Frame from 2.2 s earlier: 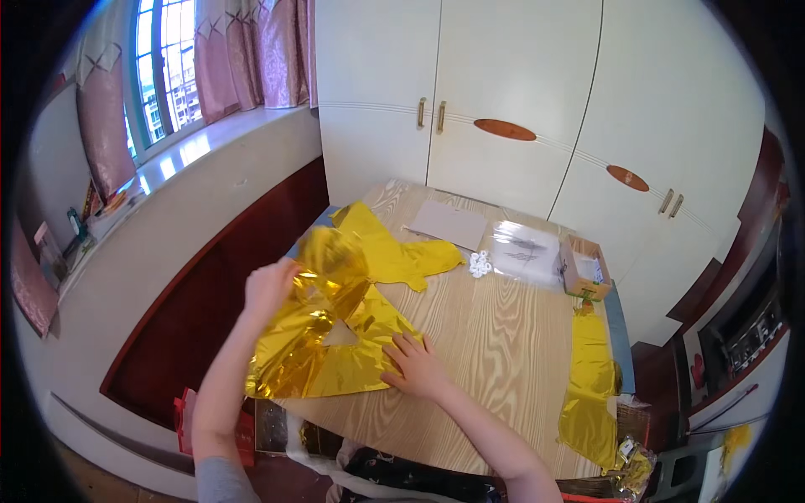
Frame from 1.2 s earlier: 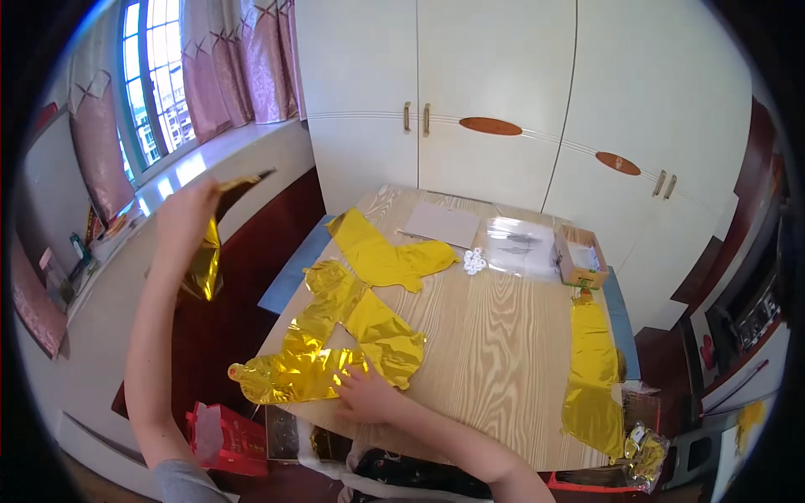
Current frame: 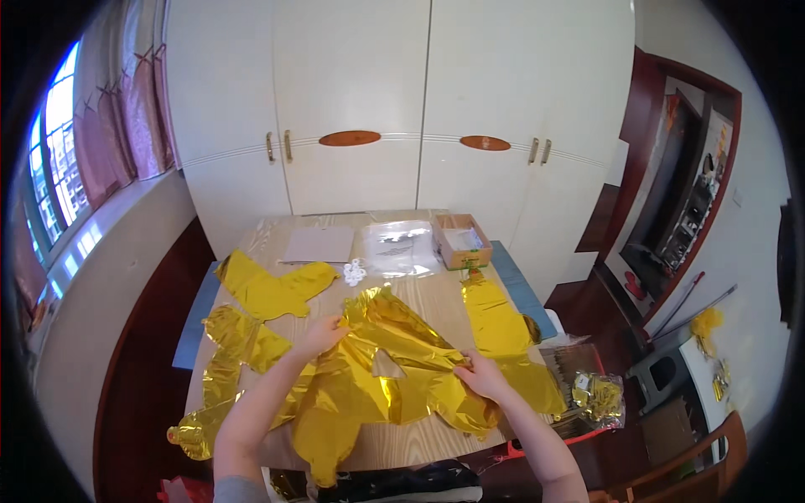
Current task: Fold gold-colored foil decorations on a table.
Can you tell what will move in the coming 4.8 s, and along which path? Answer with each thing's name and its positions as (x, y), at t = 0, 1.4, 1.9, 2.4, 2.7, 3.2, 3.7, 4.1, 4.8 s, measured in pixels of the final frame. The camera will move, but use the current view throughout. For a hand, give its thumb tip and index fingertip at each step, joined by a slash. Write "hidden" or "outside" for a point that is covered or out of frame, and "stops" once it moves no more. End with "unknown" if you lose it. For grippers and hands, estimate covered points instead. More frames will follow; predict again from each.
gold foil letter A balloon: (384, 365) (403, 365) (401, 366) (399, 362) (400, 360) (403, 365) (384, 362) (398, 354) (398, 354)
gold foil letter Y balloon: (274, 290) (274, 290) (274, 290) (274, 290) (274, 290) (274, 290) (274, 290) (255, 272) (239, 263)
long gold foil balloon: (503, 337) (421, 365) (422, 390) (416, 385) (414, 384) (417, 389) (418, 383) (427, 360) (427, 360)
left hand: (349, 327)/(345, 320) (398, 367)/(390, 338) (401, 377)/(399, 348) (402, 371)/(400, 343) (400, 374)/(395, 341) (401, 375)/(397, 343) (323, 327)/(320, 306) (279, 320)/(276, 312) (275, 302)/(271, 303)
right hand: (456, 369)/(461, 353) (395, 407)/(396, 393) (459, 380)/(465, 351) (455, 383)/(460, 355) (451, 394)/(457, 359) (463, 458)/(449, 422) (387, 381)/(378, 360) (306, 319)/(307, 314) (296, 306)/(293, 301)

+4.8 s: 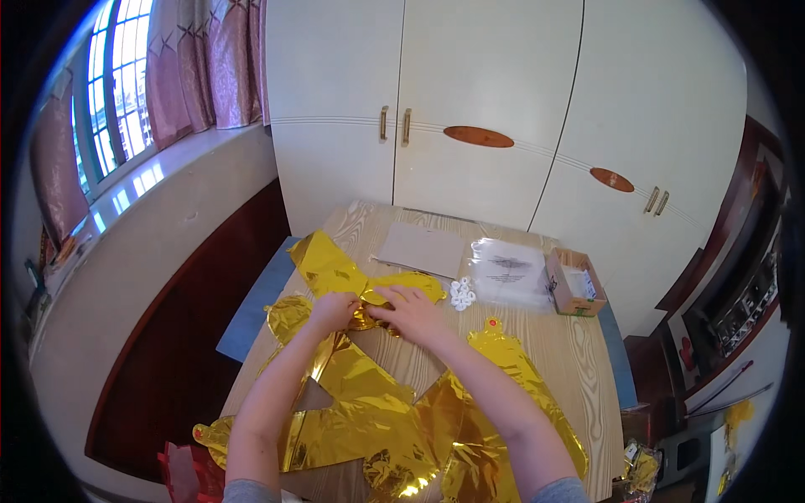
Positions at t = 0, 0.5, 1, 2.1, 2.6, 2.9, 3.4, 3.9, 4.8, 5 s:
gold foil letter Y balloon: (358, 284) (363, 286) (362, 285) (347, 251) (256, 187) (178, 181) (169, 244) (184, 355) (571, 338) (532, 414)
gold foil letter Y balloon: hidden hidden hidden hidden hidden (343, 285) (359, 292) (369, 285) (374, 299) (374, 299)
left hand: (360, 306)/(354, 305) (367, 310)/(355, 310) (371, 311)/(363, 310) (319, 204)/(315, 205) (207, 134)/(203, 128) (123, 134)/(119, 131) (128, 223)/(127, 221) (122, 342)/(125, 334) (514, 403)/(524, 395) (515, 458)/(528, 452)
right hand: (388, 320)/(385, 312) (392, 318)/(394, 313) (388, 318)/(391, 313) (369, 317)/(383, 301) unknown

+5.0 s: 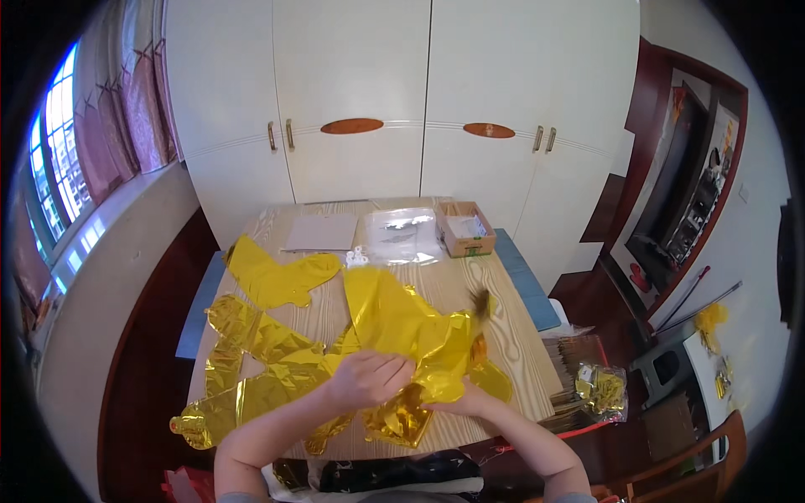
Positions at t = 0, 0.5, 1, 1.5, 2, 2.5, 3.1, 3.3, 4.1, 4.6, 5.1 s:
gold foil letter Y balloon: (409, 333) (441, 387) (432, 403) (422, 405) (422, 405) (423, 407) (429, 403) stops
left hand: (399, 372)/(407, 364) (389, 381)/(396, 371) (392, 434)/(402, 421) (385, 432)/(394, 422) (382, 438)/(392, 430) (386, 439)/(395, 430) (408, 440)/(419, 426) (408, 437)/(419, 422) (399, 405)/(406, 369) stops
right hand: (422, 406)/(420, 375) (468, 423)/(455, 407) (500, 410)/(500, 392) (477, 435)/(489, 400) (465, 474)/(474, 429) (475, 451)/(468, 451) (506, 433)/(496, 439) (499, 436)/(497, 437) (486, 440)/(485, 440) (492, 440)/(489, 442) (494, 440)/(491, 444)

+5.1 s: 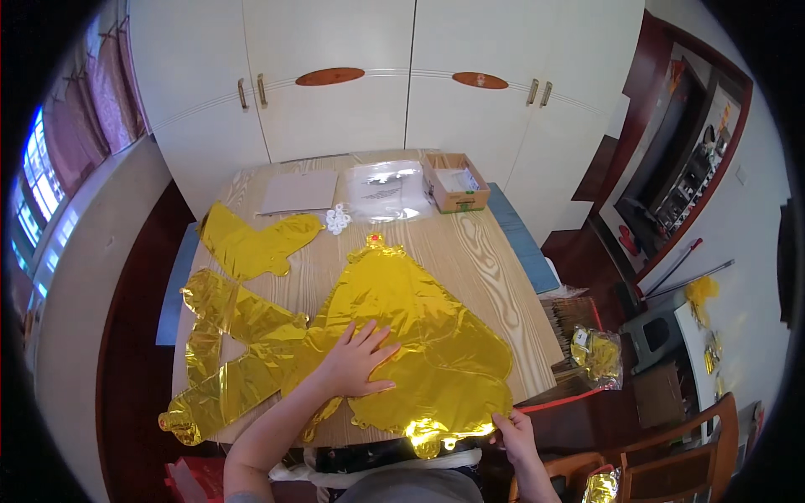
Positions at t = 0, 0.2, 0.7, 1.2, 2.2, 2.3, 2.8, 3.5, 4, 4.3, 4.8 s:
left hand: (392, 385)/(395, 345) (394, 384)/(398, 343) (396, 383)/(402, 342) (398, 377)/(400, 331) (403, 339)/(409, 311) unknown
right hand: (494, 413)/(491, 418) (504, 412)/(508, 420) (466, 359)/(462, 341) (433, 312)/(444, 291) (437, 342)/(438, 312) (441, 353)/(433, 325) (439, 331)/(431, 314) (424, 341)/(416, 314) (422, 350)/(411, 300) stops

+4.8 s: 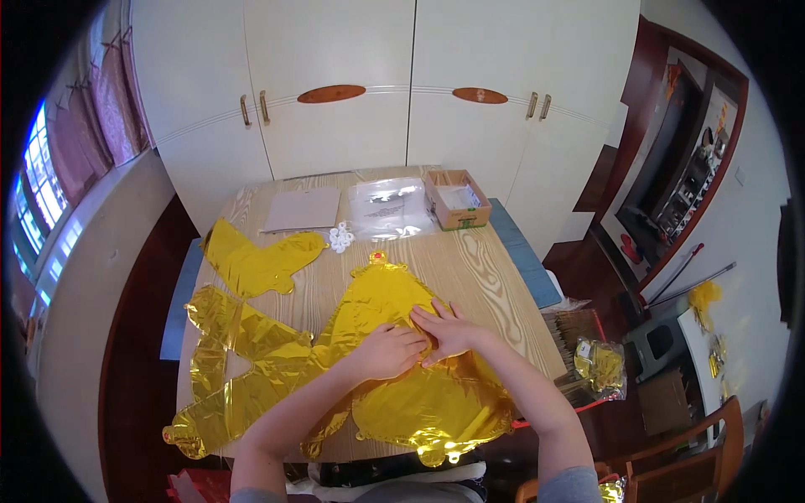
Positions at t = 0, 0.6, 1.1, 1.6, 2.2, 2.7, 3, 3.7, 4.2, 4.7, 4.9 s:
gold foil letter Y balloon: (425, 387) (425, 391) (432, 391) (429, 391) (426, 393) (424, 392) (417, 392) (405, 391) (419, 396) (400, 394) (398, 395)
left hand: (417, 361)/(424, 344) (412, 351)/(414, 318) stops
right hand: (425, 370)/(413, 312) (432, 382)/(416, 319) (484, 424)/(505, 382) (501, 430)/(499, 433) (474, 444)/(470, 449) (480, 438)/(481, 434) (441, 440)/(446, 433) (448, 435)/(452, 432) (472, 432)/(480, 424) (412, 444)/(413, 436) (402, 452)/(400, 443)

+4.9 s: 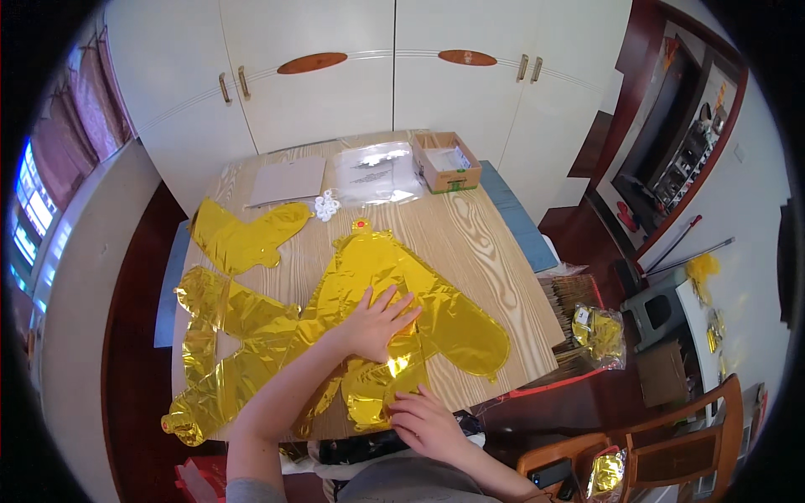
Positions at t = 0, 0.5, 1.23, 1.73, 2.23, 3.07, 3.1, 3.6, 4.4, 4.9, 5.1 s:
left hand: (388, 355)/(417, 308) (392, 359)/(419, 308) (398, 361)/(420, 308) (400, 360)/(418, 308) (406, 373)/(418, 308) unknown
right hand: (397, 427)/(393, 418) (432, 397)/(430, 370) (419, 426)/(419, 386) (424, 411)/(416, 385) (425, 413)/(418, 357) (440, 423)/(427, 400) (442, 421)/(427, 403) (450, 433)/(436, 428) (480, 323)/(488, 311) stops

